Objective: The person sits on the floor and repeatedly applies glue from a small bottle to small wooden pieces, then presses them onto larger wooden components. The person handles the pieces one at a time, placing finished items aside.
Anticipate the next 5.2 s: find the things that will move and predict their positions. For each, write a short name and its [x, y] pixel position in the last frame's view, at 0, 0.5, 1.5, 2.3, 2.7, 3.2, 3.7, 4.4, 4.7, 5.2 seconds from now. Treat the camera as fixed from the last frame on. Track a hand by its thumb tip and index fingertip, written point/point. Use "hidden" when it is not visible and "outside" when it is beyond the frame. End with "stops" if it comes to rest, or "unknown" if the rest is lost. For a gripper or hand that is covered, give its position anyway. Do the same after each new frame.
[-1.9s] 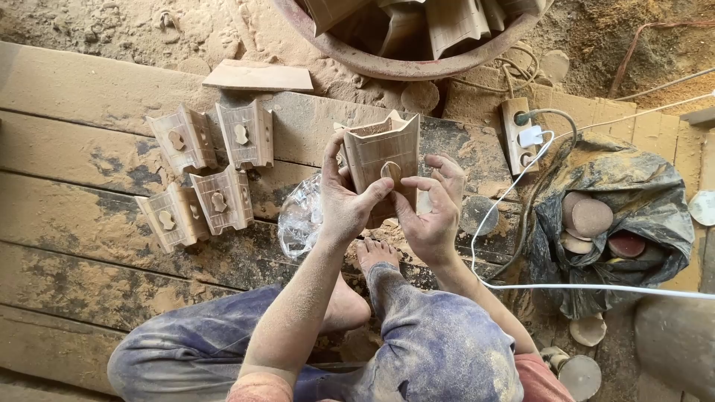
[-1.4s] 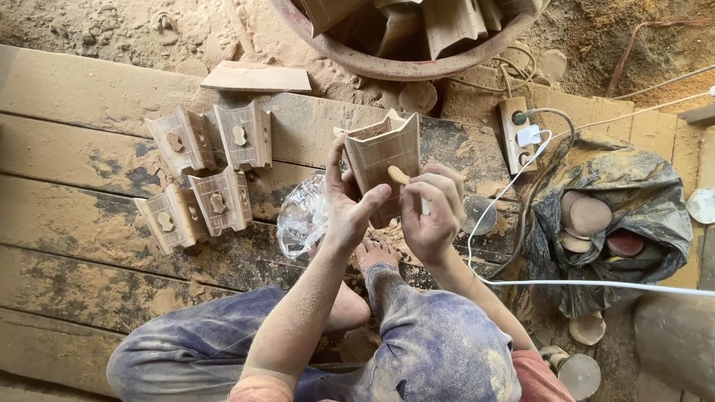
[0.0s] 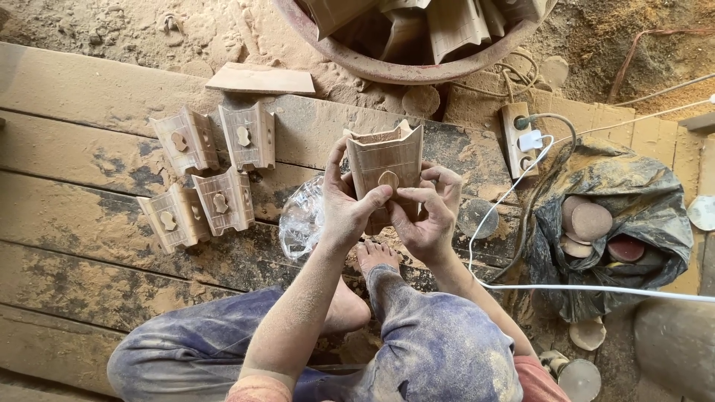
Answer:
hollow angular wooden holder: [385, 171] [385, 179] [353, 178] [353, 170] [355, 171] [356, 173] stops
small scalloped wooden plaque: [388, 182] [385, 182] [355, 180] [354, 175] [357, 175] stops
small white glue bottle: hidden hidden hidden [408, 177] [404, 184] [403, 187] [406, 186] [409, 188] [415, 185] [442, 178]
left hand: [391, 189]/[348, 137] [386, 183]/[342, 129] [355, 181]/[314, 142] [354, 176]/[308, 137] [356, 176]/[311, 138] [358, 177]/[314, 137] [361, 181]/[321, 141] [365, 181]/[329, 142] [365, 181]/[328, 142] [359, 180]/[322, 139]
right hand: [388, 199]/[403, 194] [413, 184]/[426, 148] [377, 191]/[379, 179] [418, 181]/[424, 170] [411, 187]/[415, 178] [407, 188]/[412, 179] [409, 187]/[429, 181] [406, 184]/[437, 179] [418, 184]/[446, 175] [455, 177]/[476, 171]

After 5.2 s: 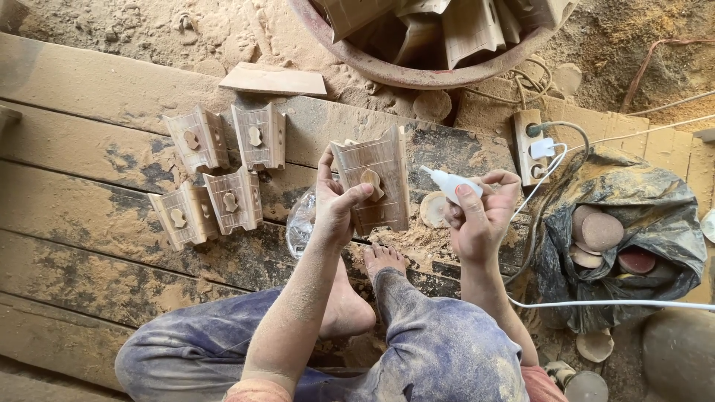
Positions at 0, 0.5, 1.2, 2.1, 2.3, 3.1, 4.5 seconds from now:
hollow angular wooden holder: [372, 181] [370, 178] [364, 178] [370, 161] [370, 162] [348, 172] [139, 228]
small scalloped wooden plaque: [371, 184] [372, 181] [367, 182] [382, 159] [383, 159] [353, 169] [136, 232]
small white glue bottle: [455, 185] [464, 187] [450, 184] [401, 192] [401, 191] [431, 178] [402, 175]
left hand: [371, 185]/[335, 143] [372, 185]/[327, 143] [343, 173]/[321, 138] [363, 181]/[324, 144] [364, 182]/[326, 143] [337, 187]/[302, 152] [82, 250]/[62, 236]
right hand: [467, 185]/[489, 180] [478, 184]/[496, 181] [461, 190]/[468, 178] [396, 195]/[407, 187] [396, 195]/[407, 188] [433, 182]/[448, 174] [400, 181]/[401, 176]

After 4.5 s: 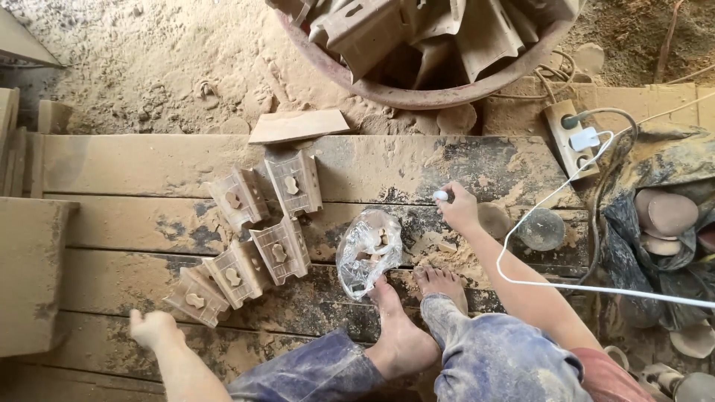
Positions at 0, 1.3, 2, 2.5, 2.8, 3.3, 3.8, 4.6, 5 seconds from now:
hollow angular wooden holder: hidden [373, 102] [356, 260] [406, 260] [451, 249] [432, 232] [430, 227] [439, 228] [441, 220]
small scalloped wooden plaque: hidden hidden [440, 227] [460, 213] [482, 197] [495, 205] [454, 229] [451, 237] [448, 237]
left hand: [152, 323]/[133, 313] [327, 93]/[325, 115] [311, 247]/[312, 252] [381, 228]/[385, 223] [415, 218]/[398, 202] [419, 254]/[392, 207] [448, 248]/[425, 230] [461, 243]/[444, 238] [457, 246]/[440, 239]
right hand: [439, 200]/[439, 195] [379, 240]/[381, 244] [435, 236]/[441, 225] [461, 210]/[459, 203] [485, 196]/[486, 193] [500, 204]/[496, 201] [459, 238]/[468, 228] [449, 252]/[456, 226] [463, 236]/[462, 225]

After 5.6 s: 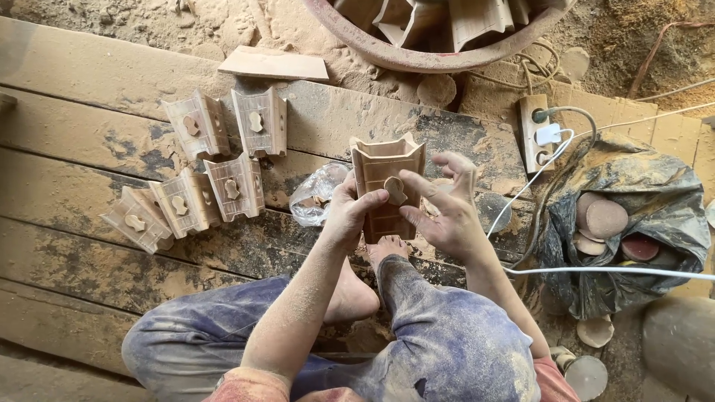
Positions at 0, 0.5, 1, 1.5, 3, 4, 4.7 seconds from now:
hollow angular wooden holder: [389, 186] [395, 191] [391, 189] [394, 191] [397, 185] [379, 187] [373, 182]
small scalloped wooden plaque: [394, 190] [398, 190] [394, 192] [396, 197] [399, 193] [380, 187] [374, 183]
left hand: [403, 196]/[396, 189] [403, 190]/[391, 191] [401, 195]/[391, 187] [406, 196]/[391, 181] [410, 198]/[396, 177] [387, 194]/[378, 186] [380, 187]/[368, 178]
right hand: [402, 207]/[401, 178] [393, 212]/[400, 177] [389, 217]/[401, 180] [398, 216]/[404, 184] [395, 215]/[412, 187] [453, 174]/[463, 152] [408, 167]/[410, 158]

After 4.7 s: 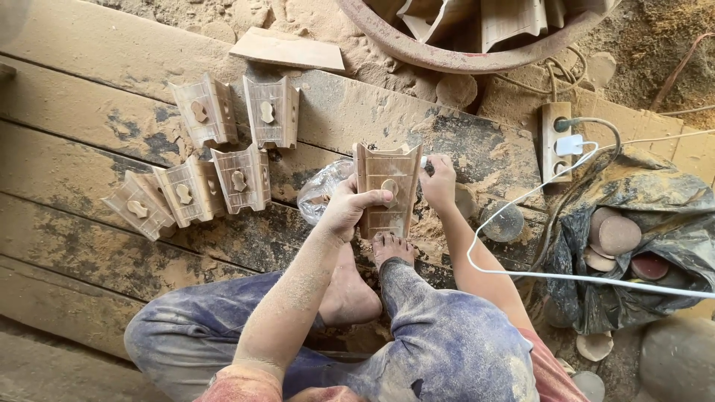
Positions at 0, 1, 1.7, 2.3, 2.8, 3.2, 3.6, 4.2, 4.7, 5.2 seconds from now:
small white glue bottle: [426, 164] [447, 195] [442, 196] [445, 203] [440, 202] [447, 204] [461, 202] [456, 205] [450, 209] [446, 210]
small scalloped wooden plaque: [389, 191] [384, 205] [385, 203] [388, 197] [388, 195] [389, 193] [384, 190] [385, 190] [396, 202] [399, 212]
left hand: [395, 196]/[383, 184] [397, 217]/[388, 199] [400, 217]/[391, 197] [395, 203]/[390, 190] [395, 200]/[389, 188] [397, 198]/[392, 183] [385, 193]/[383, 184] [385, 196]/[391, 183] [399, 207]/[394, 184] [408, 210]/[400, 184]
right hand: [419, 169]/[423, 160] [453, 207]/[451, 186] [449, 205]/[447, 187] [449, 202]/[454, 186] [444, 198]/[455, 183] [447, 206]/[460, 186] [466, 205]/[481, 188] [458, 210]/[478, 192] [449, 212]/[464, 194] [447, 213]/[456, 195]

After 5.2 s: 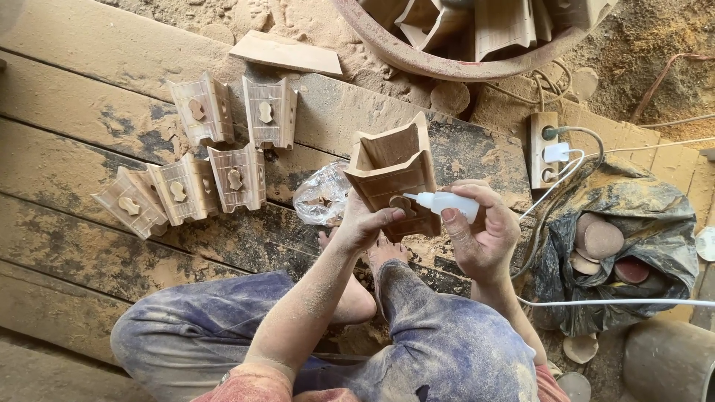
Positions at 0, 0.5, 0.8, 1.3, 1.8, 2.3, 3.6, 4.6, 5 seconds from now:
small white glue bottle: [447, 204] [447, 204] [446, 204] [453, 203] [464, 201] [496, 198] [518, 200] [490, 174] [483, 154]
hollow angular wooden holder: [395, 179] [399, 185] [400, 187] [401, 187] [403, 187] [405, 183] [397, 209] [204, 161] [139, 117]
small scalloped wooden plaque: [401, 207] [401, 205] [403, 205] [403, 203] [402, 201] [400, 189] [394, 203] [201, 171] [133, 114]
left hand: [409, 205]/[402, 180] [406, 209]/[401, 187] [408, 209]/[403, 189] [404, 209]/[399, 188] [392, 202]/[399, 185] [384, 197]/[395, 184] [379, 217]/[390, 208] [201, 189]/[186, 178] [131, 135]/[129, 124]
right hand: [448, 207]/[456, 191] [444, 203]/[455, 189] [444, 201]/[453, 189] [454, 202]/[469, 186] [466, 200]/[481, 185] [500, 206]/[515, 192] [529, 205]/[542, 192] [501, 179]/[516, 170] [491, 157]/[503, 149]

